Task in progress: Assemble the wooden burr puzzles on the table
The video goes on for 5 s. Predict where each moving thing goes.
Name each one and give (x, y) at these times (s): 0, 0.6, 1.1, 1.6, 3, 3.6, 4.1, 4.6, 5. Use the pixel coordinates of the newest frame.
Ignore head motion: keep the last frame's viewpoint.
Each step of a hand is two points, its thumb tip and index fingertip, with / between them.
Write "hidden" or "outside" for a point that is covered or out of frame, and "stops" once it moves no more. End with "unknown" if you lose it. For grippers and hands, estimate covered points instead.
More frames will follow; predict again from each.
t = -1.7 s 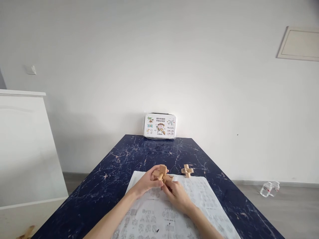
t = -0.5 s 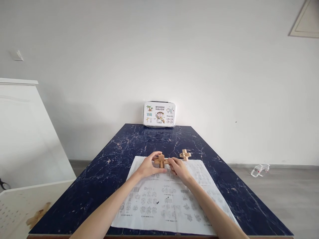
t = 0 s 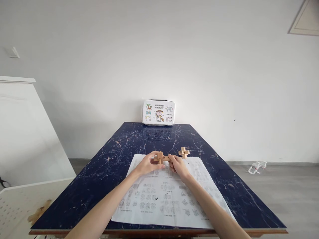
brown wooden puzzle slat: (159, 157) (148, 154) hidden hidden hidden hidden hidden hidden hidden
brown slotted wooden slat: (165, 158) (165, 154) (161, 156) (159, 158) (155, 157) (155, 157) (155, 157) (151, 158) (151, 162)
brown notched wooden slat: (167, 159) (168, 154) (165, 157) (163, 159) (164, 157) (163, 158) (163, 157) (161, 161) (162, 162)
left hand: (165, 167)/(164, 154) (154, 150)/(156, 152) (152, 150)/(153, 146) (165, 167)/(162, 151) (160, 166)/(159, 153) (158, 165)/(159, 152) (158, 164)/(160, 152) (154, 166)/(154, 150) (153, 171)/(158, 154)
right hand: (168, 154)/(171, 162) (174, 151)/(175, 159) (170, 152)/(172, 161) (168, 153)/(171, 162) (168, 153)/(172, 162) (168, 153)/(172, 162) (169, 153)/(171, 162) (168, 154)/(172, 163) (168, 156)/(167, 157)

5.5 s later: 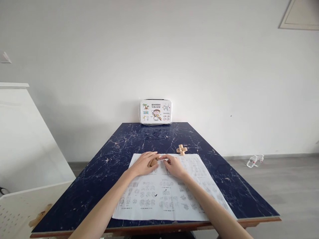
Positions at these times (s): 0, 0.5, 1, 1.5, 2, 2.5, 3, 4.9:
brown slotted wooden slat: (152, 162) (145, 160) (138, 158) stops
brown notched wooden slat: (157, 160) (149, 157) (142, 159) stops
left hand: (158, 165)/(161, 156) (148, 160)/(153, 154) (156, 168)/(160, 172) stops

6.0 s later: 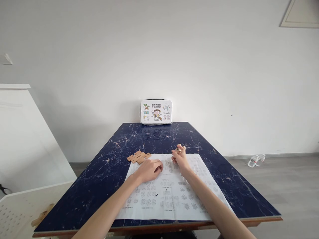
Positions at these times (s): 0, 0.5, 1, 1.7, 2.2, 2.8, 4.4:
small pale wooden burr puzzle: (180, 149) (176, 147) (175, 148) (172, 149) (166, 153) (159, 154) (159, 155)
left hand: (157, 169)/(161, 172) (158, 169)/(161, 172) (158, 169)/(161, 172) (158, 168)/(161, 173) (160, 154)/(159, 150) (162, 156)/(163, 152) (158, 152)/(162, 159)
right hand: (172, 153)/(177, 147) (171, 152)/(173, 151) (172, 152)/(176, 146) (170, 151)/(173, 148) (172, 149)/(170, 153) (165, 153)/(164, 155) (164, 155)/(164, 156)

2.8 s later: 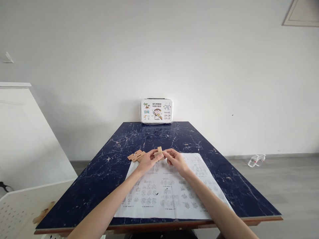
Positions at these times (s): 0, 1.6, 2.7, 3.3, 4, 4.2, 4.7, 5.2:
small pale wooden burr puzzle: (159, 153) (160, 154) (160, 152) (157, 150) (161, 154) (161, 155) (161, 159) (157, 160)
left hand: (163, 155)/(163, 151) (158, 151)/(162, 158) (155, 149)/(160, 154) (160, 155)/(158, 146) (163, 161)/(161, 149) (161, 158)/(157, 149) (158, 161)/(158, 150) (158, 163)/(161, 155)
right hand: (165, 152)/(164, 154) (164, 154)/(164, 155) (160, 158)/(163, 147) (160, 160)/(164, 152) (169, 148)/(168, 156) (171, 147)/(170, 153) (167, 153)/(166, 155) (162, 162)/(157, 161)

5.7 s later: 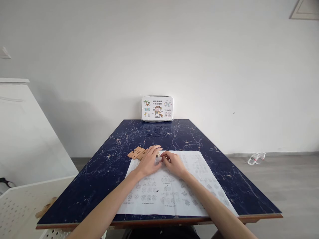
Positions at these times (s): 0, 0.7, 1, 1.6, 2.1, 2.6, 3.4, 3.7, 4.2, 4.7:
small pale wooden burr puzzle: (158, 155) (147, 153) stops
left hand: (160, 160)/(164, 150) (164, 167)/(171, 155) (163, 166)/(170, 155) (163, 167)/(171, 156) (163, 168)/(170, 157) (163, 168)/(170, 158) (157, 169)/(160, 152) (138, 152)/(140, 147) (143, 158)/(145, 149) (143, 157)/(145, 149)
right hand: (164, 157)/(161, 158) (162, 162)/(163, 167) (161, 161)/(162, 166) (162, 161)/(162, 165) (163, 162)/(163, 167) (163, 162)/(163, 167) (162, 162)/(158, 163) (154, 157)/(152, 153) (148, 166)/(144, 156) (149, 162)/(145, 155)

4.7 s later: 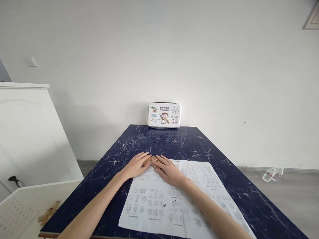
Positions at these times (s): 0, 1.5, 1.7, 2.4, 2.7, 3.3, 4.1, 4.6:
brown wooden puzzle slat: hidden (142, 156) (142, 156) (150, 161) stops
brown slotted wooden slat: hidden (144, 159) (144, 159) (151, 166) (150, 165) (150, 166) (151, 166) (144, 166)
brown notched wooden slat: hidden (148, 159) (148, 161) (154, 170) (152, 170) (153, 171) (153, 173) (155, 166)
small pale wooden burr puzzle: (155, 161) (155, 161) (158, 160) (167, 160) (169, 158) stops
left hand: (150, 164)/(152, 155) (149, 161)/(143, 155) (150, 162)/(145, 155) (156, 175)/(156, 158) (156, 176)/(155, 157) (155, 178)/(154, 158) (148, 160)/(149, 158) (151, 169)/(149, 167)
right hand: (157, 170)/(152, 161) (156, 172)/(150, 165) (158, 168)/(154, 161) (164, 162)/(161, 159) (159, 170)/(158, 167) (157, 174)/(156, 167) (156, 175)/(160, 175) (159, 162)/(164, 171)

